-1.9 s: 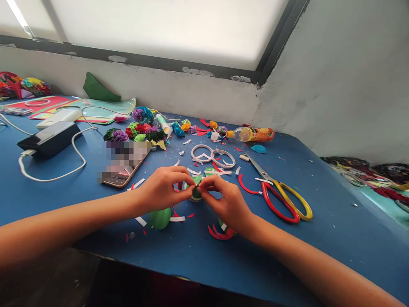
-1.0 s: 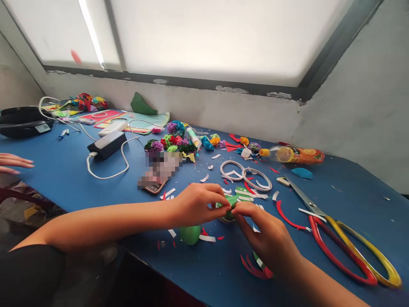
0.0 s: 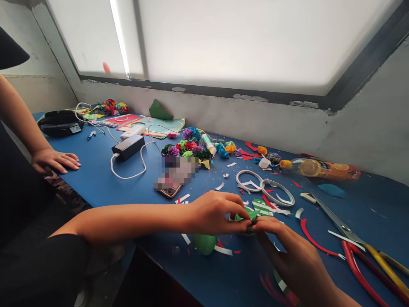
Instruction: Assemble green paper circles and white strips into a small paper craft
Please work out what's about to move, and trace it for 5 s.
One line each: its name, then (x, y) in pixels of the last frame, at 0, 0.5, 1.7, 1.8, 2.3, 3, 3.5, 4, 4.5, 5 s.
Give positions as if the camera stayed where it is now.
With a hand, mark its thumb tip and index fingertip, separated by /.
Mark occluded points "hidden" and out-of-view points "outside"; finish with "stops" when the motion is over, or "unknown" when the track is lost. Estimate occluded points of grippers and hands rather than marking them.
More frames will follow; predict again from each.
green paper circle: (251, 220) (250, 218) (248, 207) (249, 202) (253, 207) (256, 217) (258, 215) (256, 217) stops
left hand: (250, 227)/(249, 223) (250, 223)/(250, 221) (237, 197)/(235, 200) (238, 198)/(235, 198) (248, 217)/(245, 213) (252, 222)/(253, 221) (253, 218)/(254, 220) (253, 223)/(254, 224) (252, 223)/(252, 225) (250, 223)/(248, 224)
right hand: (258, 232)/(254, 228) (259, 230)/(255, 227) (261, 220)/(259, 212) (262, 216)/(263, 207) (260, 219)/(264, 204) (263, 226)/(267, 209) (267, 225)/(271, 208) (265, 226)/(270, 210) stops

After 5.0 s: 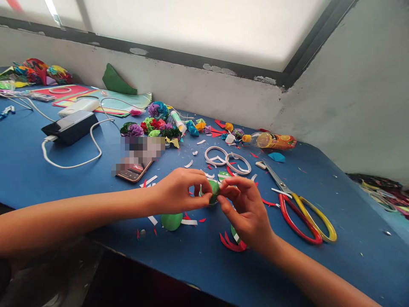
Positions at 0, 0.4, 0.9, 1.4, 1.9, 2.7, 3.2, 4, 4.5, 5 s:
green paper circle: (213, 191) (213, 191) (214, 186) (219, 177) (219, 177) (219, 179) (219, 179) (211, 188) stops
left hand: (210, 197)/(208, 198) (208, 198)/(206, 199) (206, 188)/(204, 190) (201, 169)/(192, 170) (200, 169)/(195, 175) (208, 186)/(209, 181) (205, 181)/(204, 181) (200, 181)/(204, 182) (199, 184)/(202, 186) (198, 186)/(201, 188)
right hand: (221, 199)/(225, 183) (220, 199)/(225, 182) (223, 194)/(229, 178) (229, 186)/(235, 173) (231, 183)/(239, 171) (231, 185)/(237, 171) (229, 185)/(235, 171) (224, 203)/(219, 200) (223, 204)/(220, 204) (223, 207)/(218, 205)

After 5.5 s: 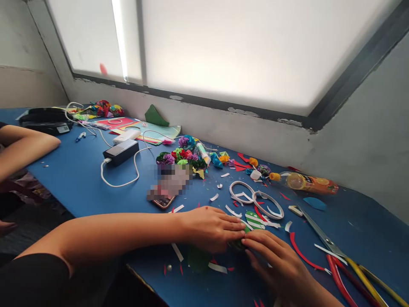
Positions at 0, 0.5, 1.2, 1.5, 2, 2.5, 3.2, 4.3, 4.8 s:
small white paper strip: hidden hidden hidden (235, 197) (273, 222) hidden hidden hidden hidden
right hand: (251, 248)/(243, 243) (248, 247)/(244, 247) (208, 201)/(206, 204) (241, 201)/(241, 199) (272, 226)/(272, 220) (264, 231)/(263, 225) (262, 232)/(262, 224) (266, 231)/(269, 240) (263, 242)/(261, 244)

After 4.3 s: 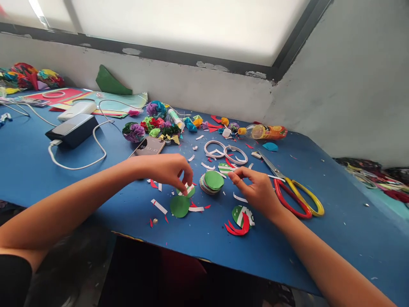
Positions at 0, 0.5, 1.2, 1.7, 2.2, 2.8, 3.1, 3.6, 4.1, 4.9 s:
green paper circle: (180, 206) (176, 207) (201, 187) (212, 188) (218, 184) (218, 183) (218, 183) (215, 183) (217, 179) (214, 186)
left hand: (188, 190)/(190, 186) (180, 205)/(187, 202) (203, 189)/(198, 185) (218, 182)/(219, 186) (218, 193)/(222, 186) (219, 193)/(221, 180) (217, 183)/(212, 181) (213, 179)/(210, 175) (215, 181)/(214, 176) (212, 184)/(213, 187)
right hand: (230, 175)/(233, 181) (227, 182)/(226, 185) (224, 190)/(224, 182) (218, 199)/(217, 193) (220, 189)/(224, 177) (221, 187)/(223, 178) (217, 192)/(220, 181) (219, 186)/(216, 182) (218, 185)/(218, 176) (214, 189)/(212, 186)

